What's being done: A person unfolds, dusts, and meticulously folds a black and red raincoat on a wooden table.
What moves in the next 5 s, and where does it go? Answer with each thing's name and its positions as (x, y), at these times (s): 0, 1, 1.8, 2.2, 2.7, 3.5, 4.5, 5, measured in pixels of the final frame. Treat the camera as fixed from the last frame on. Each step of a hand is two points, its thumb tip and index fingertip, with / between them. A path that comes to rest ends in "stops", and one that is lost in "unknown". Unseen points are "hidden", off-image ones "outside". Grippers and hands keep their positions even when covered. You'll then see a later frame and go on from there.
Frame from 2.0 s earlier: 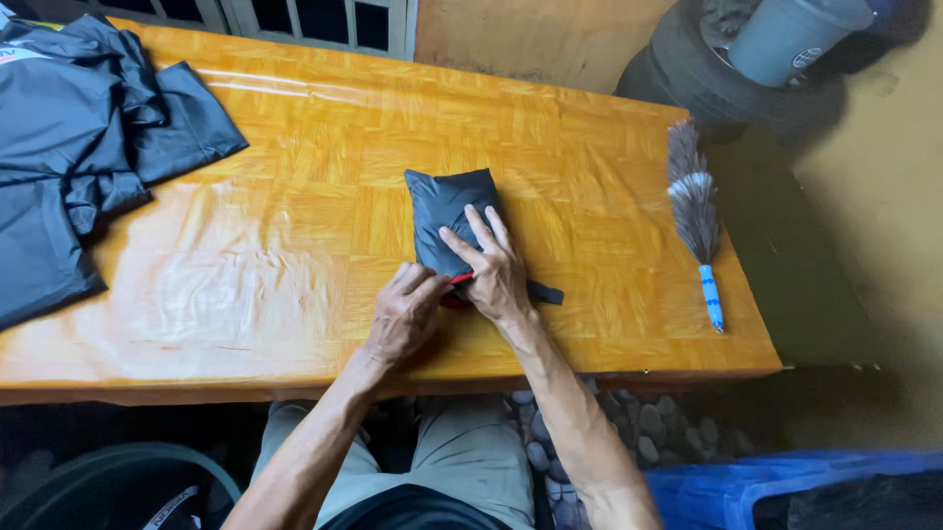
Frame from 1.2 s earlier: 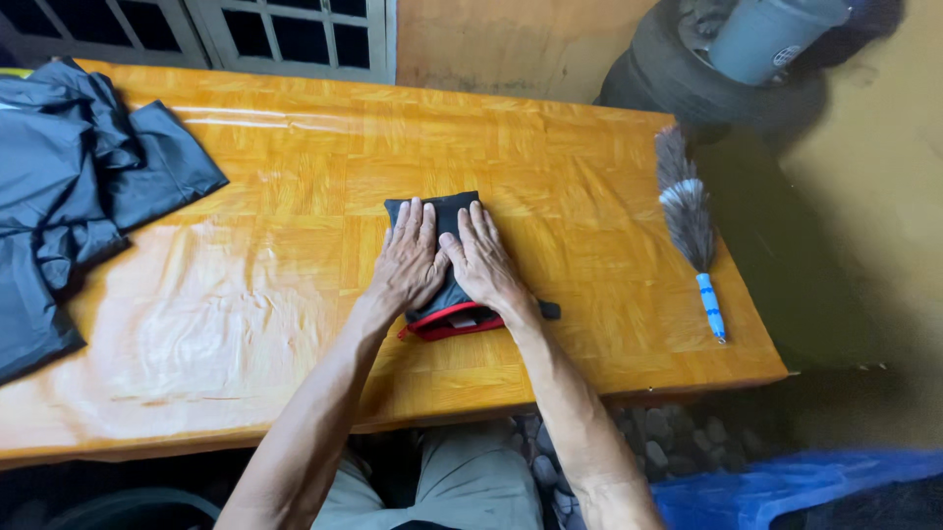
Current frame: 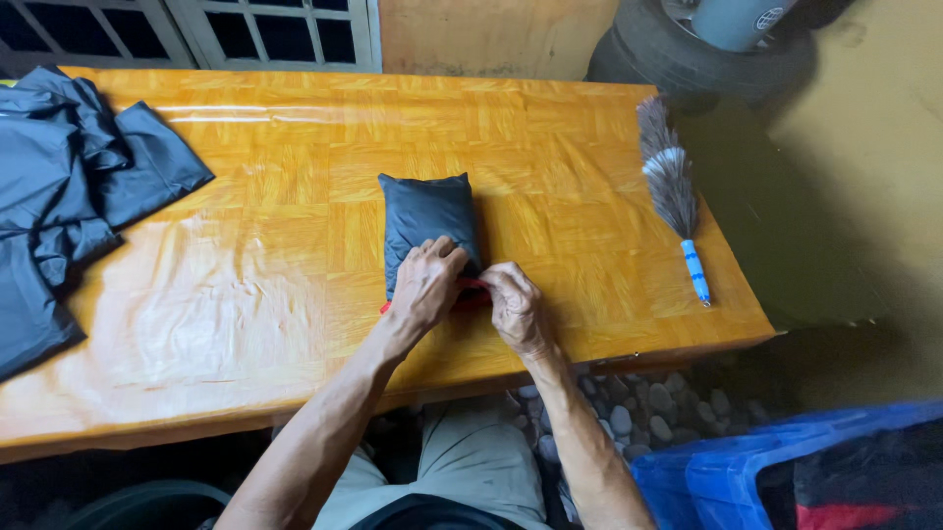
dark gray pouch with red zipper: (430, 238) (422, 241) (422, 236) (418, 237) (421, 244) (424, 235) (450, 265) (461, 259)
left hand: (466, 286)/(459, 277) (454, 326)/(449, 255) (421, 299)/(418, 246) (425, 293)/(429, 259) (432, 232)/(398, 195) (400, 239)/(386, 222) (462, 253)/(448, 221) (451, 262)/(409, 231)
right hand: (492, 286)/(478, 288) (386, 225)/(401, 195) (416, 320)/(406, 239) (441, 283)/(414, 229) (422, 214)/(442, 189) (477, 192)/(457, 195) (456, 243)/(463, 209) (506, 256)/(507, 243)

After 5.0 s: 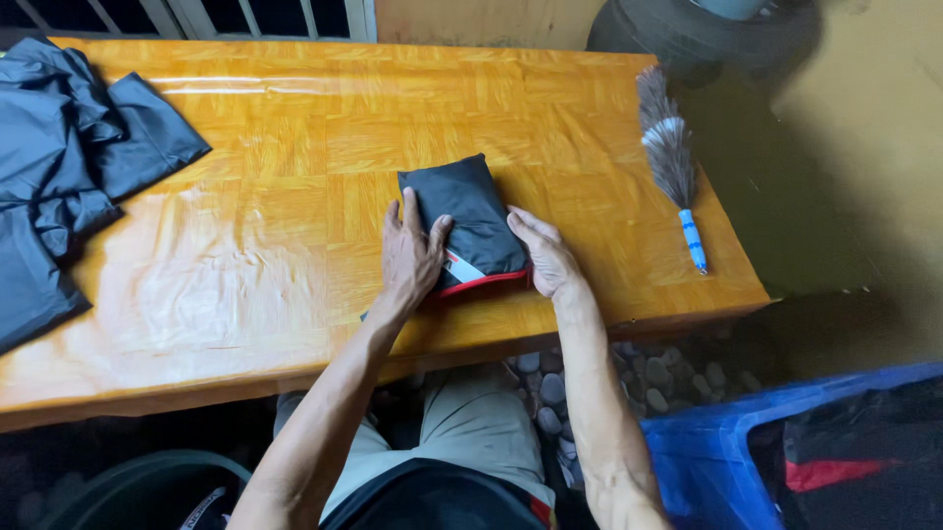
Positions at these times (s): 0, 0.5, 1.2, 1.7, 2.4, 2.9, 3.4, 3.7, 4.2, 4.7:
dark gray pouch with red zipper: (461, 224) (439, 218) (438, 226) (438, 224) (438, 225) (437, 227) (438, 232) (440, 232) (439, 231) (401, 228)
left hand: (452, 226)/(410, 196) (460, 272)/(428, 234) (457, 287)/(412, 271) (449, 288)/(416, 270) (454, 301)/(407, 269) (447, 303)/(397, 268) (455, 308)/(392, 267) (454, 309)/(397, 268) (440, 306)/(415, 269) (392, 263)/(309, 247)
right hand: (506, 220)/(507, 209) (441, 259)/(456, 199) (456, 320)/(473, 306) (461, 303)/(470, 300) (476, 301)/(477, 307) (514, 266)/(515, 273) (533, 259)/(533, 265) (537, 260)/(535, 262) (529, 258)/(536, 260) (667, 222)/(710, 206)

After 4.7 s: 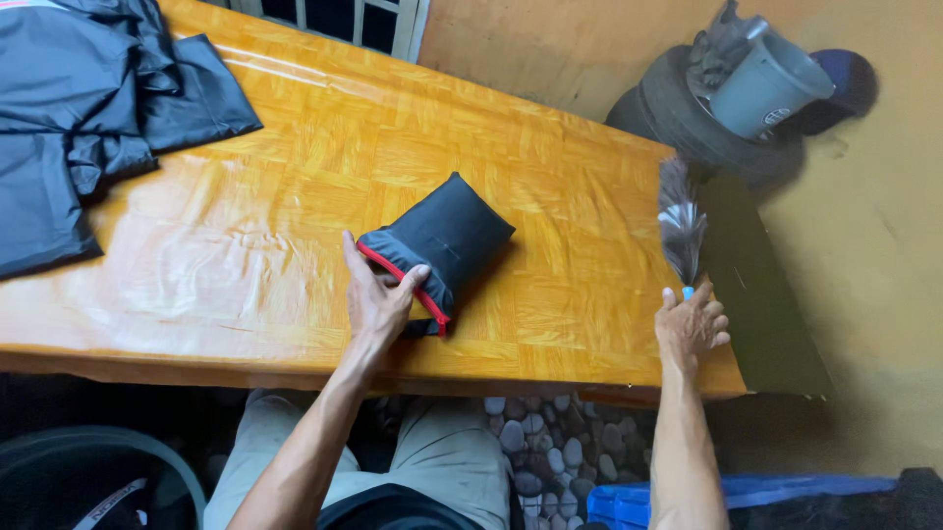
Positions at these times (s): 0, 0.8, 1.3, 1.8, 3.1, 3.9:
dark gray pouch with red zipper: (439, 247) (447, 263) (423, 255) (441, 247) (407, 231) (396, 231)
feather duster with blue handle: (682, 246) (529, 263) (503, 272) (545, 257) (493, 250) (474, 258)
left hand: (424, 279)/(344, 245) (417, 284)/(407, 282) (380, 271)/(357, 265) (466, 312)/(430, 238) (304, 265)/(355, 206) (387, 259)/(371, 248)
right hand: (673, 296)/(713, 290) (605, 303)/(584, 288) (567, 343)/(550, 310) (586, 327)/(571, 297) (548, 323)/(541, 301) (533, 314)/(526, 300)

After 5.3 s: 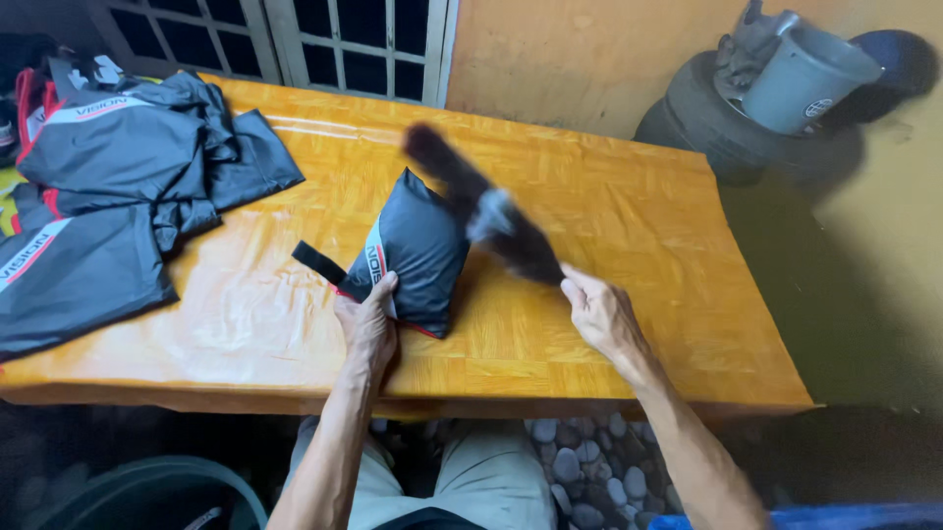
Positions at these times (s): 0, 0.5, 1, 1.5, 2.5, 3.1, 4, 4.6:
dark gray pouch with red zipper: (413, 256) (413, 254) (416, 268) (439, 251) (428, 249) (442, 245) (490, 242) (466, 267)
feather duster with blue handle: (511, 236) (505, 257) (517, 274) (499, 306) (534, 270) (513, 297) (654, 276) (654, 276)
left hand: (399, 273)/(374, 267) (387, 278)/(371, 273) (385, 270)/(378, 284) (399, 278)/(391, 278) (421, 297)/(393, 289) (447, 264)/(384, 212) (478, 270)/(456, 241) (469, 261)/(464, 233)
right hand: (565, 291)/(559, 273) (584, 293)/(565, 282) (570, 334)/(559, 317) (566, 336)/(553, 316) (578, 338)/(575, 321) (576, 347)/(564, 329) (552, 279)/(575, 236) (488, 251)/(496, 245)

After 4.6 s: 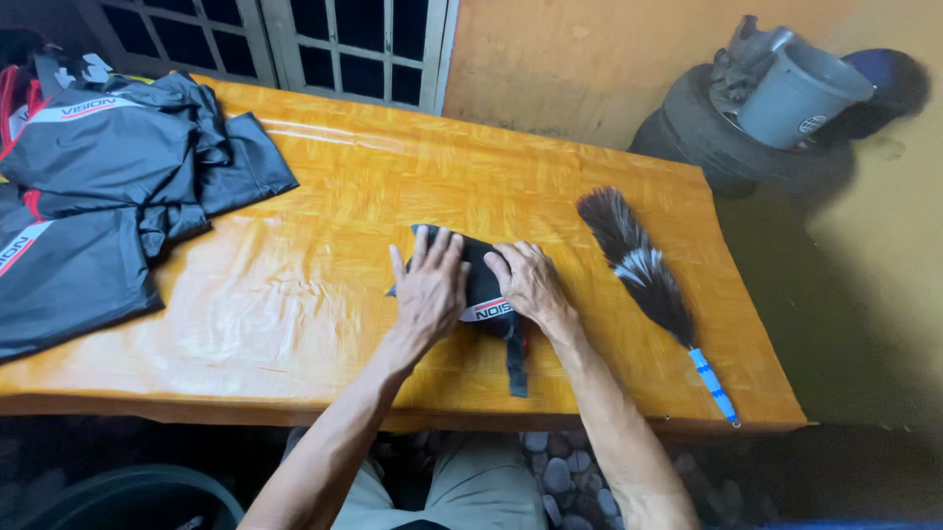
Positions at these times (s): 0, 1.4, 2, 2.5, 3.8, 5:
dark gray pouch with red zipper: (464, 280) (417, 322) (168, 501) outside hidden hidden
feather duster with blue handle: (654, 294) (654, 294) (654, 294) (654, 294) (654, 294) (794, 333)
left hand: (467, 273)/(463, 245) (403, 356)/(370, 364) outside/(136, 514) outside outside (485, 389)/(490, 354)
right hand: (486, 264)/(494, 257) (441, 295)/(478, 278) (197, 520)/(196, 453) outside outside (804, 410)/(808, 402)

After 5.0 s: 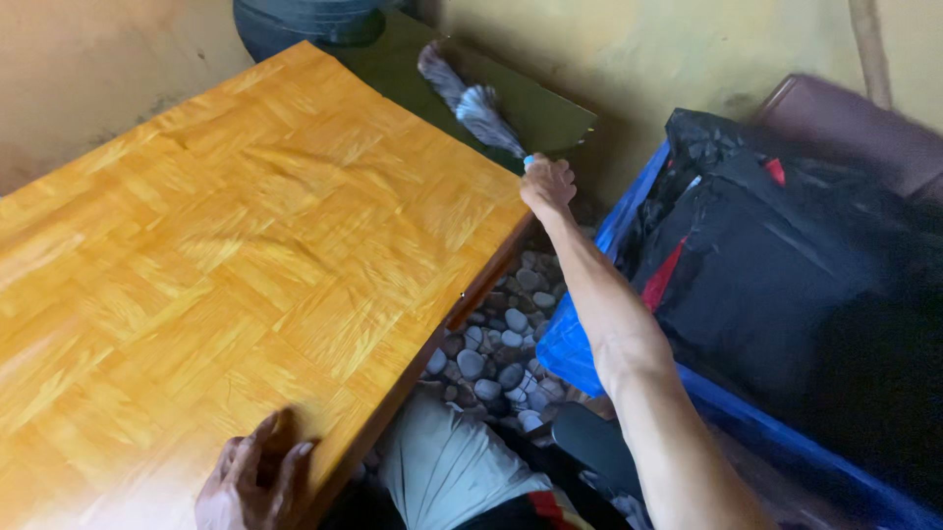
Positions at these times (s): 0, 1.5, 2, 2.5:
feather duster with blue handle: (489, 124) (417, 229) (465, 140) (464, 137)
black and red raincoat pants: (810, 309) (810, 309) (810, 309) (860, 337)
right hand: (534, 182)/(533, 173) (517, 260)/(480, 237) (522, 202)/(517, 173) (642, 309)/(651, 297)

